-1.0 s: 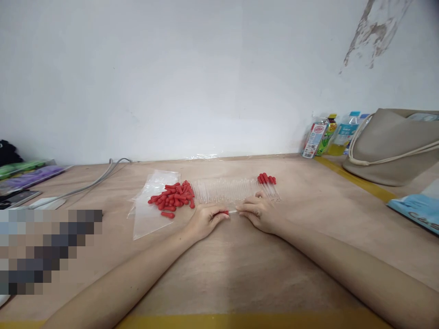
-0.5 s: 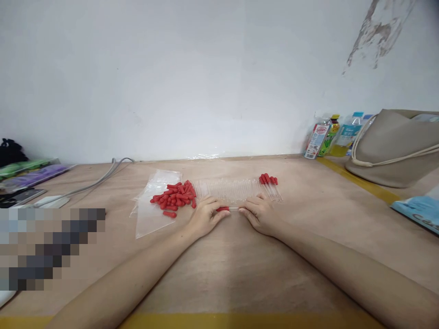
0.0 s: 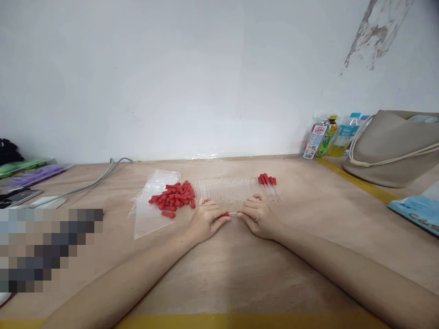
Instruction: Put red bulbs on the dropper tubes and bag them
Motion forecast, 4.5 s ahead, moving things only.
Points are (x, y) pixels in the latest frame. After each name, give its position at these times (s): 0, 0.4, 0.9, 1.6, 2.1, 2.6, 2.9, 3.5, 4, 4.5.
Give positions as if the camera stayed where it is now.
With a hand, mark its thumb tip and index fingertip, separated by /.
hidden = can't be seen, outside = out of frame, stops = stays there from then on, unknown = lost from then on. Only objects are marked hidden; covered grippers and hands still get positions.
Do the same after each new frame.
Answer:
red rubber bulb: (225, 215) (225, 217) (232, 198) (278, 183) (277, 182) stops
clear dropper tube: (237, 214) (237, 216) (246, 199) (282, 191) hidden hidden hidden (279, 193) stops
red rubber bulb: hidden hidden hidden hidden hidden hidden hidden hidden (205, 192) (225, 206)
clear dropper tube: hidden hidden hidden hidden hidden hidden (253, 194) (244, 199) (243, 202) (242, 203)
left hand: (231, 217)/(229, 218) (231, 219)/(230, 220) (229, 216)/(227, 197) (224, 212)/(226, 204) (224, 212)/(227, 206) (224, 212)/(226, 207) (204, 192)/(204, 189) (194, 191)/(191, 190) (210, 194)/(211, 191) (227, 210)/(222, 210)
right hand: (240, 213)/(241, 218) (238, 215)/(241, 221) (248, 198)/(248, 202) (274, 184)/(272, 186) (261, 185)/(263, 190) (258, 187)/(259, 188) (252, 195)/(254, 197) (251, 205)/(246, 202) (251, 205)/(244, 203) (248, 206)/(243, 206)

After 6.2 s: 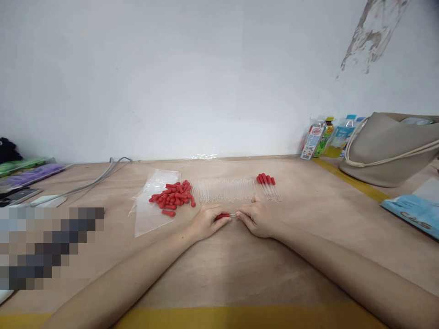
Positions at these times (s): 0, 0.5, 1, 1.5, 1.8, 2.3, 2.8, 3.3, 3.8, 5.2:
red rubber bulb: (224, 216) (251, 175) (255, 177) stops
clear dropper tube: (238, 215) (260, 184) (259, 187) stops
red rubber bulb: hidden hidden hidden hidden hidden hidden (225, 214) (223, 206) (223, 207) (223, 218)
clear dropper tube: hidden hidden hidden hidden hidden (244, 197) (245, 200) (238, 205) (238, 209) (237, 217)
left hand: (230, 217)/(231, 217) (226, 216)/(227, 208) (228, 217)/(233, 211) (228, 216)/(233, 212) (213, 204)/(211, 203) (191, 202)/(195, 201) (228, 216)/(229, 218) (225, 207)/(226, 207) (227, 209)/(230, 209) (231, 221)/(233, 206)
right hand: (238, 213)/(242, 222) (260, 186)/(263, 194) (257, 181)/(262, 187) (258, 185)/(258, 186) (256, 184)/(257, 185) (249, 201)/(245, 196) (249, 202)/(244, 202) (245, 210)/(238, 205) (243, 213)/(237, 212) (238, 216)/(241, 222)

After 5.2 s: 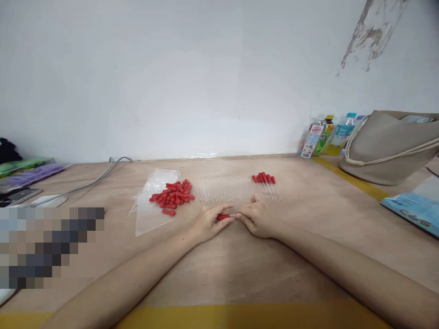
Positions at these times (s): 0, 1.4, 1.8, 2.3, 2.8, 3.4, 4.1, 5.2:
red rubber bulb: (224, 217) (254, 177) stops
clear dropper tube: (237, 216) (258, 189) hidden hidden hidden hidden (258, 187) (258, 187)
clear dropper tube: hidden hidden hidden (247, 179) (241, 195) (241, 197) (237, 201) (235, 206)
left hand: (231, 219)/(233, 205) (232, 227)/(238, 214) (232, 227)/(238, 214) (227, 219)/(229, 214) (184, 194)/(185, 196) (194, 191)/(194, 194) (221, 204)/(220, 200) (224, 208)/(229, 207)
right hand: (238, 214)/(241, 221) (256, 179)/(264, 184) (253, 185)/(255, 188) (250, 184)/(252, 187) (250, 200)/(246, 196) (248, 201)/(244, 200) (243, 204)/(237, 203) (240, 208)/(234, 208)

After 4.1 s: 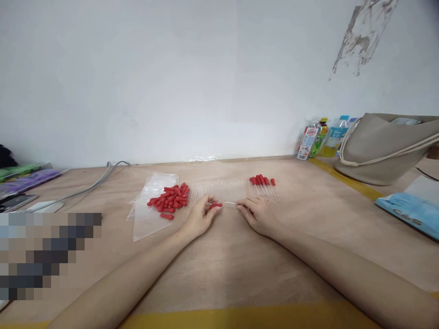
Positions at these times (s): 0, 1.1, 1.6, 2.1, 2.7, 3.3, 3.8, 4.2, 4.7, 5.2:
red rubber bulb: (216, 206) (220, 208) (220, 211) (219, 212) (220, 214) (244, 179) stops
clear dropper tube: (235, 204) (233, 209) (234, 210) (233, 212) (233, 215) (247, 189) stops
left hand: (219, 207)/(219, 203) (223, 211)/(227, 209) (224, 213)/(228, 210) (225, 214)/(226, 213) (227, 218)/(227, 217) (224, 216)/(225, 213) (223, 216)/(225, 215) (223, 217)/(225, 214) (198, 194)/(195, 191) (181, 191)/(178, 190)
right hand: (241, 207)/(236, 205) (238, 211)/(232, 211) (239, 211)/(234, 210) (238, 211)/(236, 214) (236, 215)/(237, 219) (247, 182)/(252, 192) (247, 181)/(253, 189) (246, 181)/(251, 189) (242, 198)/(245, 200) (244, 205)/(245, 207)

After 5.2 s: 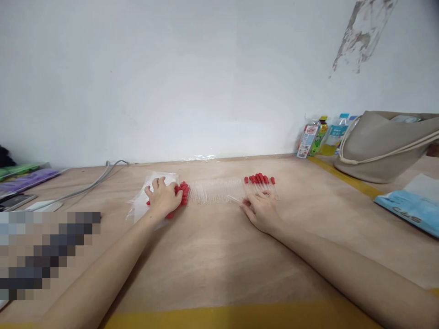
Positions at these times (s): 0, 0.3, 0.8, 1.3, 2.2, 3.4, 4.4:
red rubber bulb: hidden (175, 186) (219, 204) (218, 202) (220, 213) (233, 197) (249, 178)
clear dropper tube: (238, 201) (238, 199) (237, 203) (235, 204) (235, 211) (247, 202) (253, 187)
left hand: (181, 190)/(178, 189) (184, 184)/(181, 183) (221, 207)/(218, 201) (221, 205)/(223, 202) (226, 215)/(227, 217) (225, 217)/(225, 201) (227, 222)/(233, 216)
right hand: (243, 203)/(244, 205) (243, 203)/(240, 202) (243, 205)/(236, 204) (242, 208)/(235, 205) (242, 211)/(235, 213) (247, 201)/(248, 206) (252, 185)/(255, 190)

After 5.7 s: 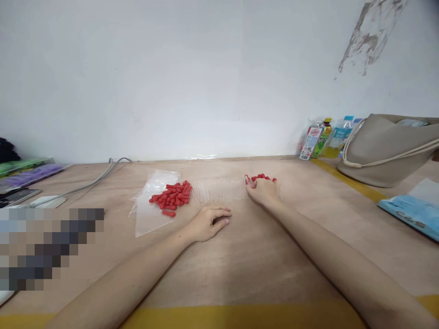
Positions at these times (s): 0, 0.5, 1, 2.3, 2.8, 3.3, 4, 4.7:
red rubber bulb: hidden hidden (171, 185) (219, 214) (219, 213) (221, 211) (223, 214) (224, 213)
clear dropper tube: hidden (249, 189) (246, 204) (246, 203) (239, 211) (236, 213) stops
left hand: (229, 221)/(235, 216) (229, 221)/(235, 216) (178, 183)/(174, 183) (221, 214)/(225, 213) (226, 216)/(227, 216) (226, 214)/(227, 213) stops
right hand: (248, 181)/(254, 191) (251, 192)/(256, 197) (249, 204)/(254, 207) (249, 205)/(253, 207) (244, 214)/(244, 214) (240, 215)/(240, 216) stops

